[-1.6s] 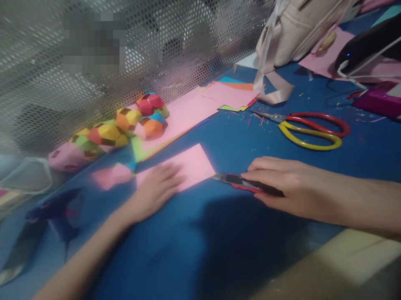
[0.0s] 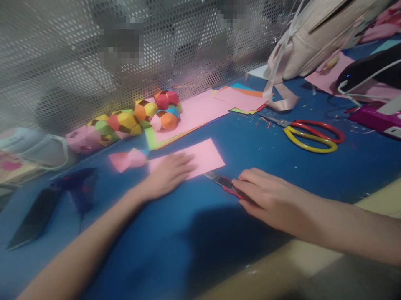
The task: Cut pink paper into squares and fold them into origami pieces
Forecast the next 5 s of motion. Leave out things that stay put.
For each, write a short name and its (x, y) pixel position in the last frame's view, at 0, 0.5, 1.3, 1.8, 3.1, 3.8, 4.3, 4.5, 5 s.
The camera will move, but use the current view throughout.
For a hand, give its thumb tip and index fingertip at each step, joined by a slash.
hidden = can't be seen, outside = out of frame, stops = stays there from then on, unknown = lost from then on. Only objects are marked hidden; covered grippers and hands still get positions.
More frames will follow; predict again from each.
red and black utility knife: (231, 187) (227, 189) (216, 191) (214, 193) (194, 204) (211, 198) stops
right hand: (244, 196)/(235, 198) (237, 198)/(231, 199) (228, 201)/(221, 200) (226, 203)/(223, 205) (209, 213)/(204, 215) (224, 206)/(216, 207) (225, 204)/(222, 205) (225, 204)/(220, 204) (228, 206)/(219, 207)

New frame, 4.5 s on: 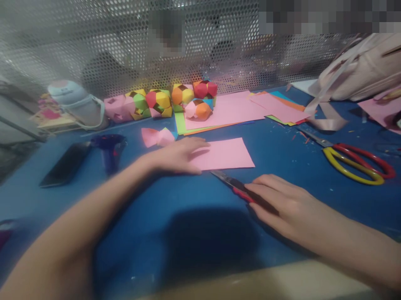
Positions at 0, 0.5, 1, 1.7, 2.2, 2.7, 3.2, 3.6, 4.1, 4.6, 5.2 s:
red and black utility knife: (241, 190) (241, 191) (245, 186) (218, 188) (211, 189) (199, 189) (187, 189) (186, 189) (269, 130) (290, 127) (290, 127)
left hand: (199, 174)/(209, 148) (200, 171)/(207, 149) (200, 171)/(207, 148) (203, 160)/(207, 153) (203, 161)/(208, 153) (203, 161)/(208, 154) (203, 161)/(208, 154) (203, 161)/(208, 154) (204, 174)/(206, 155) (205, 173)/(206, 152) (198, 142)/(200, 140)
right hand: (253, 200)/(244, 200) (256, 202)/(244, 202) (254, 196)/(243, 192) (230, 197)/(225, 197) (226, 197)/(222, 198) (217, 197)/(213, 196) (207, 195)/(204, 194) (215, 198)/(202, 195) (273, 135)/(274, 138) (238, 138)/(234, 141) (247, 127)/(248, 134)

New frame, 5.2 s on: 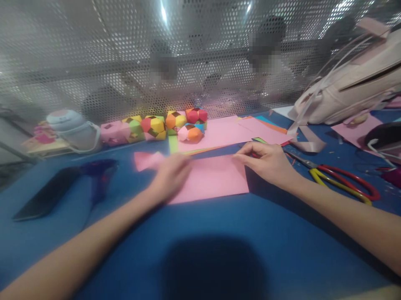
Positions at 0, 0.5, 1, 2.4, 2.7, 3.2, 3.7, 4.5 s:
folded pink paper: (208, 178) hidden hidden (220, 188) (214, 196) (217, 196) (214, 204) (207, 199)
pink paper half sheet: hidden (209, 180) (220, 179) (212, 146) stops
right hand: (236, 153)/(238, 159) (225, 173)/(222, 162) (228, 163)/(229, 167) (242, 154)/(246, 156) (239, 166)/(238, 162) (235, 164)/(240, 169) (238, 195)/(231, 199) (228, 203)/(224, 206)

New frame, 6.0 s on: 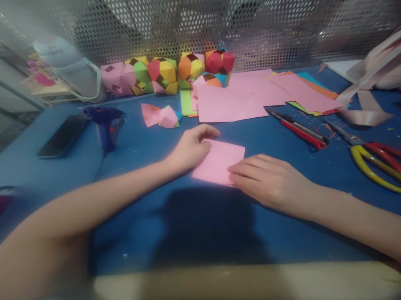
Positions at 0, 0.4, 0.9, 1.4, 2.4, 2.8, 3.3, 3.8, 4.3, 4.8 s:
folded pink paper: (219, 163) (219, 162) (220, 162) (220, 162) (220, 162) (220, 155) (217, 160) (209, 162) (217, 160) (212, 161)
left hand: (204, 148)/(218, 137) (204, 148)/(219, 137) (206, 147)/(218, 137) (205, 146)/(218, 135) (203, 146)/(217, 135) (222, 176)/(224, 183) (253, 226)/(231, 181) (255, 229)/(227, 189) (255, 233)/(224, 195) (257, 236)/(234, 191)
right hand: (237, 181)/(232, 181) (237, 181)/(232, 182) (242, 180)/(236, 182) (248, 180)/(236, 184) (249, 180)/(236, 184) (246, 182)/(235, 186) (239, 170)/(225, 170) unknown

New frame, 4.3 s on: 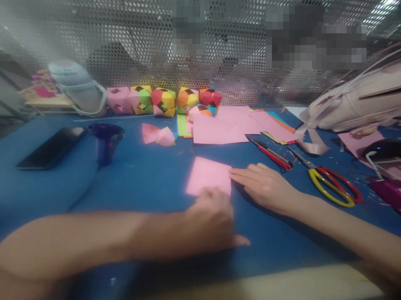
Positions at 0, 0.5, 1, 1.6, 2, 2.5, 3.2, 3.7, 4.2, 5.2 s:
red and black utility knife: (271, 153) (271, 153) (271, 153) (271, 153) (271, 153) (271, 153) (272, 152) (282, 157) (264, 163) (272, 166)
folded pink paper: (210, 178) (206, 179) (198, 184) (208, 179) (201, 179) (209, 175) (213, 166) (214, 166) (212, 165) (209, 170)
left hand: (245, 248)/(216, 211) (247, 252)/(224, 207) (248, 250)/(222, 206) (251, 247)/(225, 205) (247, 243)/(223, 207) (230, 204)/(219, 196) (210, 182)/(209, 187) (192, 170)/(203, 174) (192, 169)/(195, 168) (191, 168)/(198, 167)
right hand: (245, 182)/(230, 179) (212, 171)/(204, 167) (202, 188)/(189, 173) (222, 192)/(210, 168) (207, 179)/(201, 165) (231, 177)/(220, 168) (271, 159)/(266, 155) (285, 163)/(280, 158) (268, 169)/(261, 162) (272, 172)/(266, 167)

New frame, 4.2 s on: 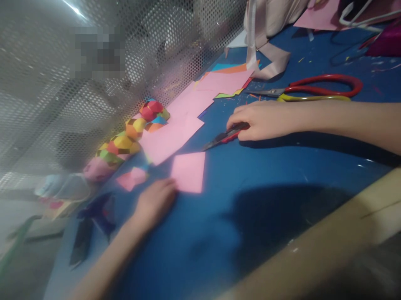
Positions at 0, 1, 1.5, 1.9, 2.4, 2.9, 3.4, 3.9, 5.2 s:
red and black utility knife: (226, 137) (232, 137) (229, 138) (226, 136) (230, 144) (236, 144) (241, 146) (244, 147) (252, 163)
folded pink paper: (189, 172) (189, 179) (188, 175) (186, 178) (193, 182) (198, 180) stops
left hand: (172, 192)/(176, 188) (169, 192)/(175, 186) (172, 185)/(184, 171) (172, 183)/(178, 169) (176, 183)/(184, 172) (187, 195)/(198, 177) (197, 192)/(205, 175) stops
right hand: (237, 137)/(229, 134) (240, 139)/(233, 138) (238, 139)/(231, 137) (236, 136)/(228, 138) (244, 144)/(229, 150) (248, 142)/(233, 149) (249, 148)/(236, 151) (252, 148)/(239, 152) (260, 168)/(253, 175)

